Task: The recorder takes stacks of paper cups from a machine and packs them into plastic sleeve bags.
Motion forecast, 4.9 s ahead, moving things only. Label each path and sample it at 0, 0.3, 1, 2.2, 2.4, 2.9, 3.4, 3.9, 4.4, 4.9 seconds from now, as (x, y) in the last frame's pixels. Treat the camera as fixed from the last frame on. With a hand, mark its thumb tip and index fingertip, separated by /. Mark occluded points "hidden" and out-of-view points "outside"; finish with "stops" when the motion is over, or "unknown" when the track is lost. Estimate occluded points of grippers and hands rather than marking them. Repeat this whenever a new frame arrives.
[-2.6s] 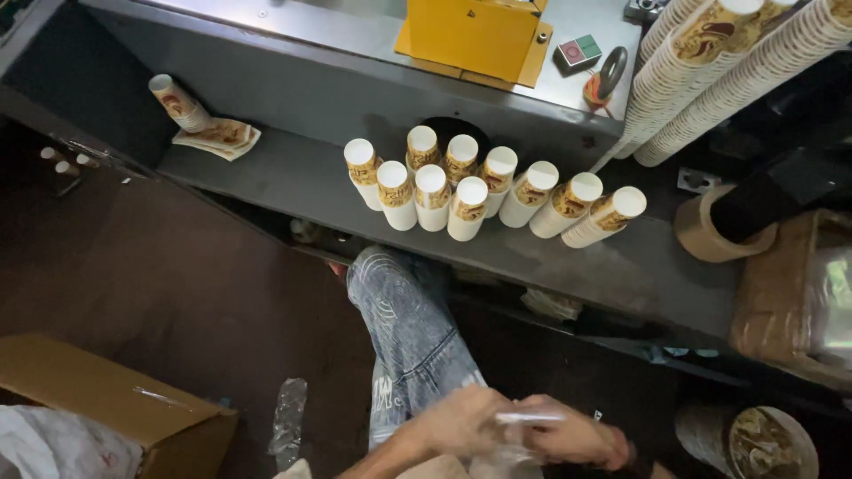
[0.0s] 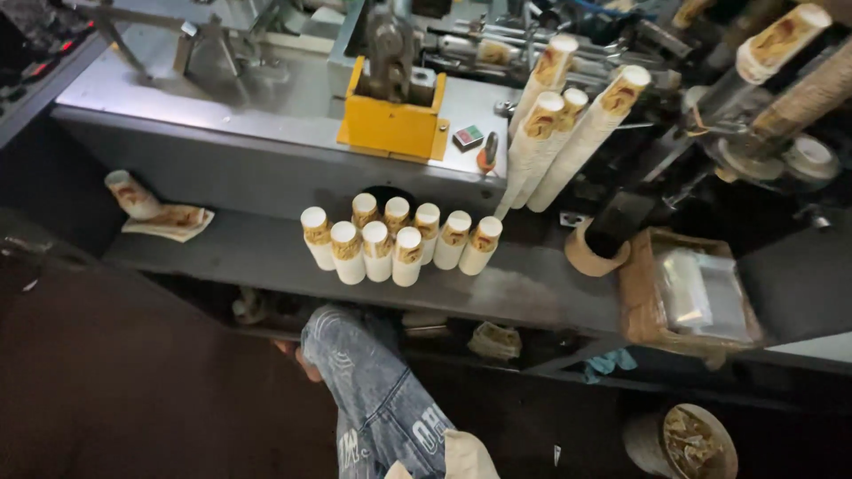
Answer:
tall stack of printed paper cups: (781, 43) (627, 208) (520, 298) (477, 229) (500, 255) (463, 260) (521, 242) (533, 277) stops
clear plastic sleeve bag: hidden hidden (348, 417) (412, 308) (417, 313) (445, 323) (396, 330) (400, 379) (418, 398) (404, 415)
right hand: (755, 139)/(761, 119) (504, 293)/(511, 276) (554, 284)/(578, 249) (435, 258)/(465, 215) (459, 281)/(490, 239) (442, 275)/(461, 252) (480, 266)/(505, 234) (496, 311)/(539, 284) (415, 397)/(417, 389) (420, 389)/(402, 398)

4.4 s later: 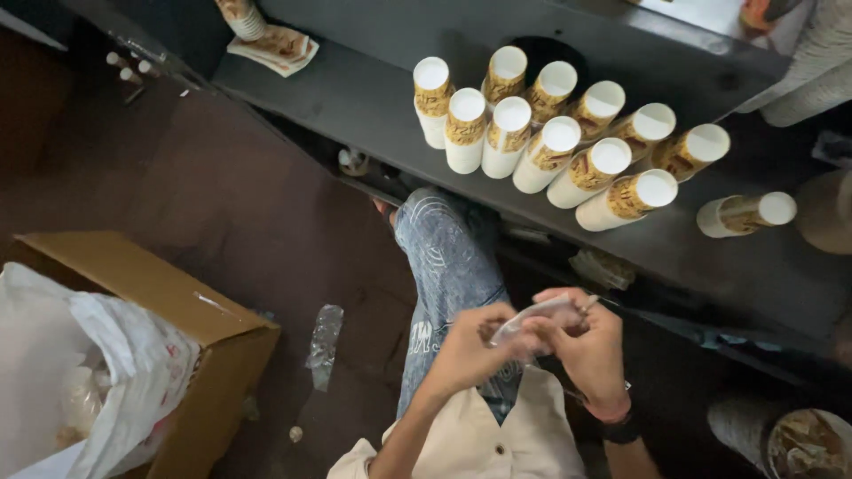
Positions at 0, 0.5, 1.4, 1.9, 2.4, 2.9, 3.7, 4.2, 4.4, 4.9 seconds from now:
short stack of printed paper cups: (627, 201) (627, 201) (627, 201) (627, 201) (521, 337) (491, 377) hidden hidden hidden hidden
clear plastic sleeve bag: (535, 321) (515, 336) (518, 375) (635, 261) (528, 326) (485, 360) hidden hidden hidden hidden
clear plastic sleeve bag: hidden hidden hidden hidden hidden hidden (307, 332) (463, 325) (459, 329) (473, 327)
left hand: (535, 345)/(529, 329) (494, 294)/(508, 302) (518, 370)/(529, 370) (646, 204)/(650, 206) (551, 272)/(555, 276) (478, 357)/(487, 334) (318, 326)/(288, 315) (438, 318)/(449, 326) (453, 338)/(451, 320) (439, 318)/(465, 345)
right hand: (531, 317)/(535, 307) (546, 318)/(520, 318) (518, 376)/(509, 374) (723, 182)/(729, 176) (583, 301)/(561, 303) (539, 276)/(519, 271) (472, 321)/(465, 299) (476, 316)/(481, 325) (477, 316)/(488, 325) (498, 306)/(493, 316)

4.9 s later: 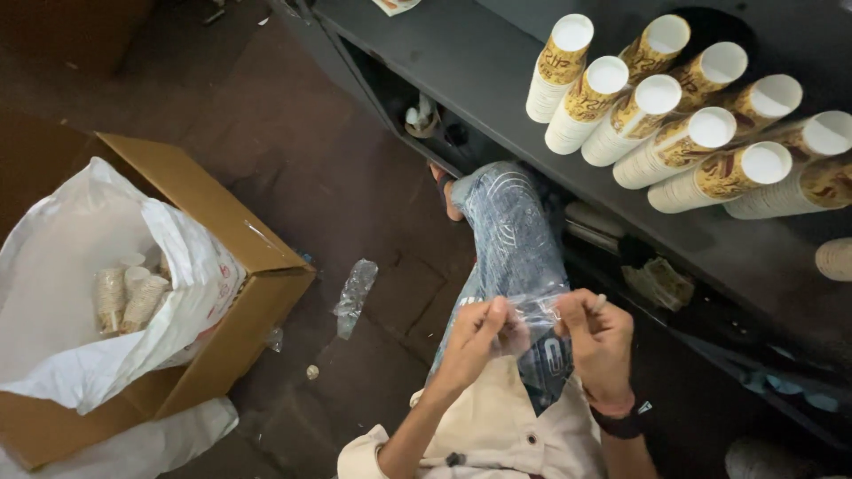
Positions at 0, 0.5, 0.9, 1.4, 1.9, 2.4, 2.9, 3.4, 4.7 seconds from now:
short stack of printed paper cups: (719, 178) (719, 178) (719, 178) (719, 178) (685, 213) (674, 228) (525, 415) (507, 389) hidden
clear plastic sleeve bag: (532, 317) (528, 311) (546, 359) (675, 299) (680, 257) (680, 243) (544, 396) (509, 379) hidden
left hand: (503, 300)/(520, 333) (522, 314)/(522, 310) (536, 344)/(537, 348) (656, 270)/(663, 267) (657, 200)/(659, 202) (615, 237)/(620, 237) (587, 331)/(580, 328) (507, 350)/(497, 326) (613, 318)/(624, 291)
right hand: (563, 302)/(554, 311) (558, 298)/(546, 288) (552, 354)/(541, 361) (736, 259)/(734, 253) (722, 221)/(728, 214) (679, 253)/(700, 223) (556, 420)/(544, 428) (517, 348)/(506, 333) outside

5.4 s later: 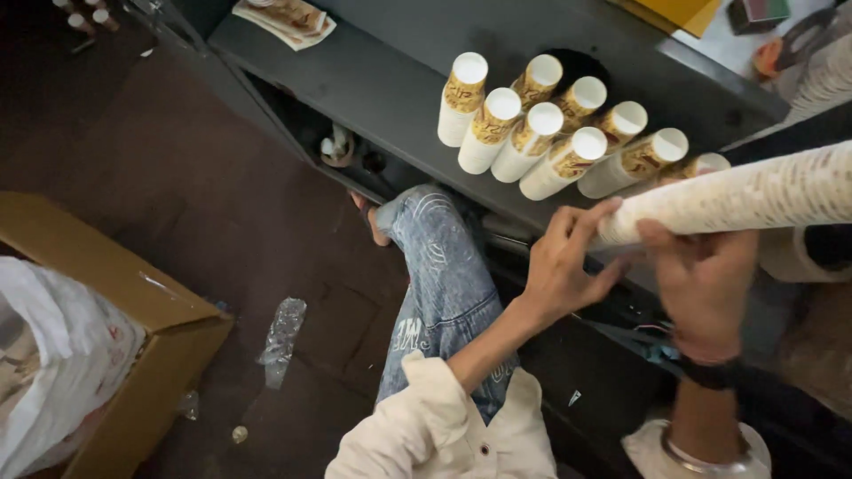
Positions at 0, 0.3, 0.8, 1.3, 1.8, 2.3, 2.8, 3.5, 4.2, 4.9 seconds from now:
tall stack of printed paper cups: (732, 200) (691, 160) (705, 181) (699, 232) (697, 221) (677, 247) (684, 241) (784, 235) (720, 209) (720, 209)
short stack of printed paper cups: hidden hidden (607, 188) (584, 190) stops
short stack of printed paper cups: hidden hidden hidden hidden (629, 223) (612, 214) stops
left hand: (633, 261)/(620, 201) (608, 217)/(581, 182) (598, 217)/(567, 188) (640, 275)/(624, 219) (633, 244)/(604, 206) (605, 255)/(594, 226) (556, 282)/(556, 270) (564, 286)/(564, 274) (566, 291)/(565, 280) (568, 297)/(568, 283)
right hand: (644, 226)/(698, 183) (607, 197)/(657, 150) (684, 205)/(741, 165) (647, 247)/(715, 211) (649, 232)/(727, 202) (665, 251)/(721, 230) (665, 244)/(720, 220) (725, 234)/(780, 213) (687, 240)/(776, 218) outside

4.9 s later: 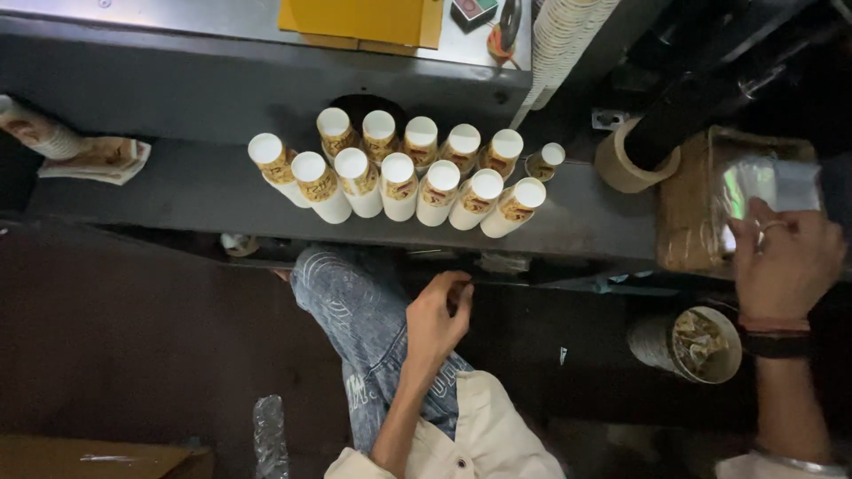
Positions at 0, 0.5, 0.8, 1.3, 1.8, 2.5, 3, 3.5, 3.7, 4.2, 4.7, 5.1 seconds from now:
bundle of clear plastic sleeves: (769, 189) (762, 199) (763, 189) (780, 187) (773, 200) (478, 307) (338, 373) (345, 364) (352, 368) (392, 347) (387, 348) (406, 371)
left hand: (469, 288)/(465, 276) (473, 289)/(469, 277) (473, 291)/(469, 279) (476, 292)/(471, 282) (476, 292)/(472, 280) (512, 346)/(497, 308) (308, 368)/(335, 343) (347, 350)/(357, 331) (349, 353)/(362, 331) (395, 347)/(405, 326) (386, 351)/(378, 313) (404, 398)/(388, 318)
right hand: (743, 242)/(765, 227) (766, 241)/(768, 236) (741, 229)/(755, 217) (771, 229)/(778, 234) (824, 209)/(830, 209) (510, 301)/(525, 272) (387, 374)/(387, 373) (481, 282)/(487, 299) (467, 287)/(454, 278) (383, 439)/(370, 404) (474, 400)/(470, 384) (430, 332)/(407, 315)

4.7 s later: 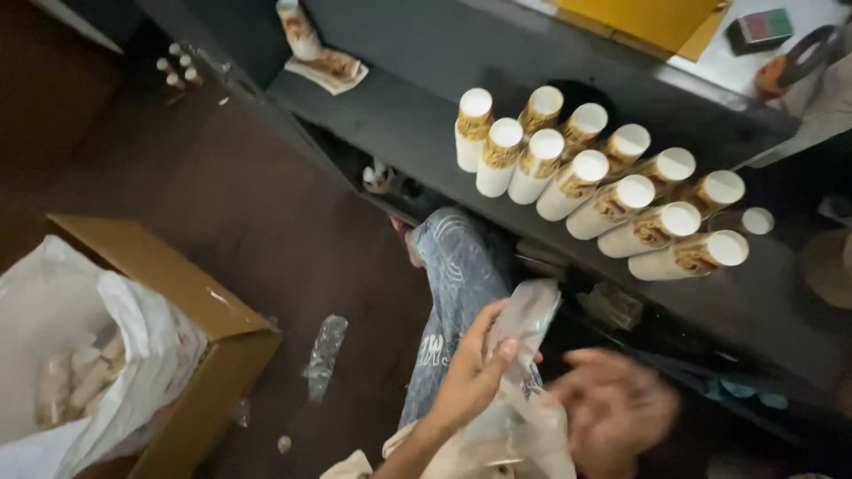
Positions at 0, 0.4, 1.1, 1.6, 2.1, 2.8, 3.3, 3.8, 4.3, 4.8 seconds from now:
short stack of printed paper cups: (688, 255) (688, 255) (688, 255) (688, 255) (688, 255) (688, 255) (697, 281) (510, 453) (476, 450) (15, 407)
bundle of clear plastic sleeves: (519, 339) (532, 368) (533, 380) (462, 335) (475, 345) (554, 347) (620, 338) (530, 337) (487, 357) (239, 453)
clear plastic sleeve bag: hidden hidden hidden (521, 384) (537, 377) (609, 391) (810, 250) (530, 427) (477, 440) (18, 399)
left hand: (516, 341)/(517, 305) (513, 391)/(528, 313) (523, 397)/(533, 396) (509, 349)/(516, 346) (510, 356)/(516, 360) (577, 375)/(576, 375) (648, 289)/(650, 289) (553, 380)/(554, 372) (502, 391)/(501, 358) (169, 426)/(175, 395)
right hand: (546, 432)/(547, 415) (568, 345)/(550, 319) (559, 353)/(566, 344) (604, 361)/(579, 361) (593, 341)/(575, 356) (637, 378)/(623, 380) (712, 280)/(718, 277) (560, 419)/(542, 409) (543, 350)/(525, 342) (570, 314)/(555, 302)

